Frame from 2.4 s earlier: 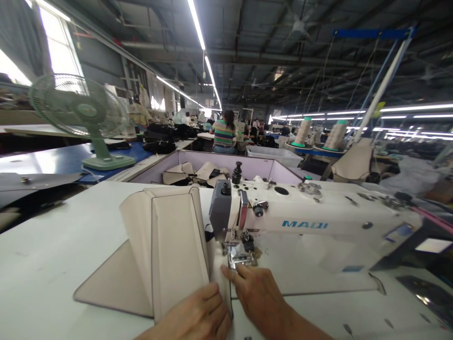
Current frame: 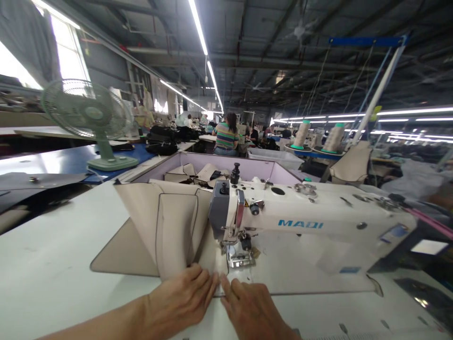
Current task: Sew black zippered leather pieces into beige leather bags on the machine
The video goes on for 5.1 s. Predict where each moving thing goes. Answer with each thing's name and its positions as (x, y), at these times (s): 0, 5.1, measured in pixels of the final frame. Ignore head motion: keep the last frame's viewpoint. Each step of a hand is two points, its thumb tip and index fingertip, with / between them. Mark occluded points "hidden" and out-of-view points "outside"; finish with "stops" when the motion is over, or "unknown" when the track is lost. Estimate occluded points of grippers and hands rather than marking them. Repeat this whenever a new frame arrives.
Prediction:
right hand: (225, 301)/(220, 277) (118, 247)/(135, 228)

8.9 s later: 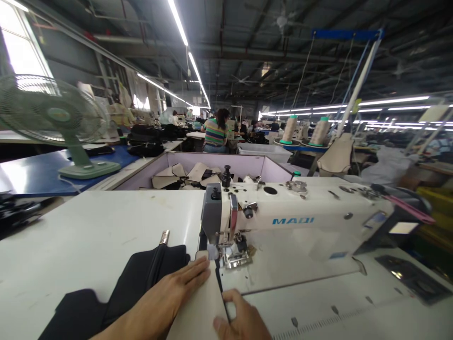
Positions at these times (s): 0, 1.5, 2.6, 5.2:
black zippered leather piece with beige lining: (173, 293) (183, 286) (182, 279) (160, 284)
left hand: (196, 296)/(216, 271) (206, 285)/(226, 269) (204, 284)/(225, 263) (221, 251)/(221, 274)
right hand: (219, 319)/(220, 306) (226, 316)/(214, 314) (218, 298)/(208, 291) unknown

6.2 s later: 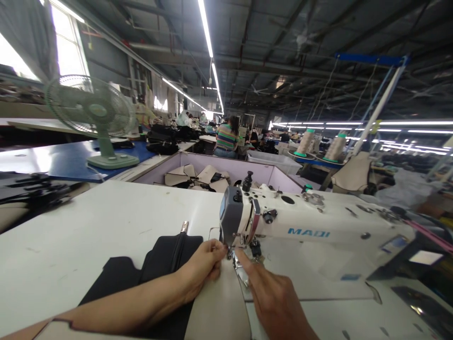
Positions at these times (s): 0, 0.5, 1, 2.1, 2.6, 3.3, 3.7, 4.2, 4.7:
black zippered leather piece with beige lining: (191, 297) (185, 306) (187, 308) (191, 302) (193, 305) (194, 306) (194, 299) (195, 296) (198, 295)
left hand: (235, 246)/(222, 253) (241, 249)/(227, 261) (236, 256)/(227, 263) (239, 254)/(234, 266) (243, 267)/(240, 276) (222, 259)/(225, 266) (222, 255)/(224, 260) (223, 253)/(227, 254) (223, 253)/(226, 255)
right hand: (258, 275)/(240, 253) (253, 270)/(235, 247) (248, 288)/(235, 271) (236, 268)/(241, 284) (245, 279)/(256, 299) (254, 261)/(256, 276) (250, 251)/(249, 262) stops

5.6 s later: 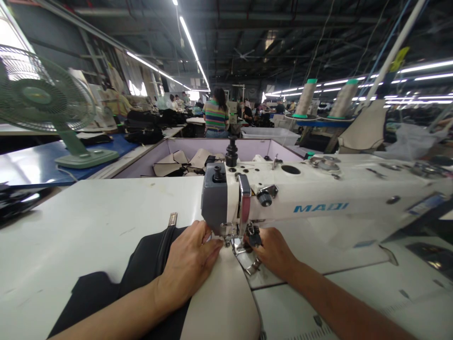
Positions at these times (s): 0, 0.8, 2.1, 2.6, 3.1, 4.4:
black zippered leather piece with beige lining: (190, 297) (191, 296) (191, 286) (191, 284) (192, 292) (192, 293)
left hand: (216, 244)/(221, 242) (219, 240)/(222, 242) (220, 244)/(228, 251) (220, 245)/(227, 250) stops
right hand: (249, 236)/(252, 247) (233, 247)/(239, 248) unknown

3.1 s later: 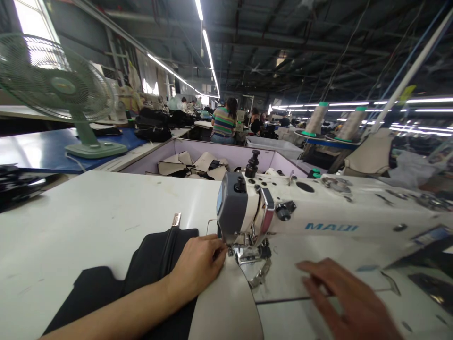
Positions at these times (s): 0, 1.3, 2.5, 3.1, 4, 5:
black zippered leather piece with beige lining: (195, 298) (195, 299) (193, 300) (187, 306) (193, 304) (186, 301)
left hand: (224, 248)/(226, 257) (226, 250)/(229, 256) (230, 260)/(228, 260) (234, 292)/(241, 273) (230, 245)/(223, 255) (225, 292)/(242, 269)

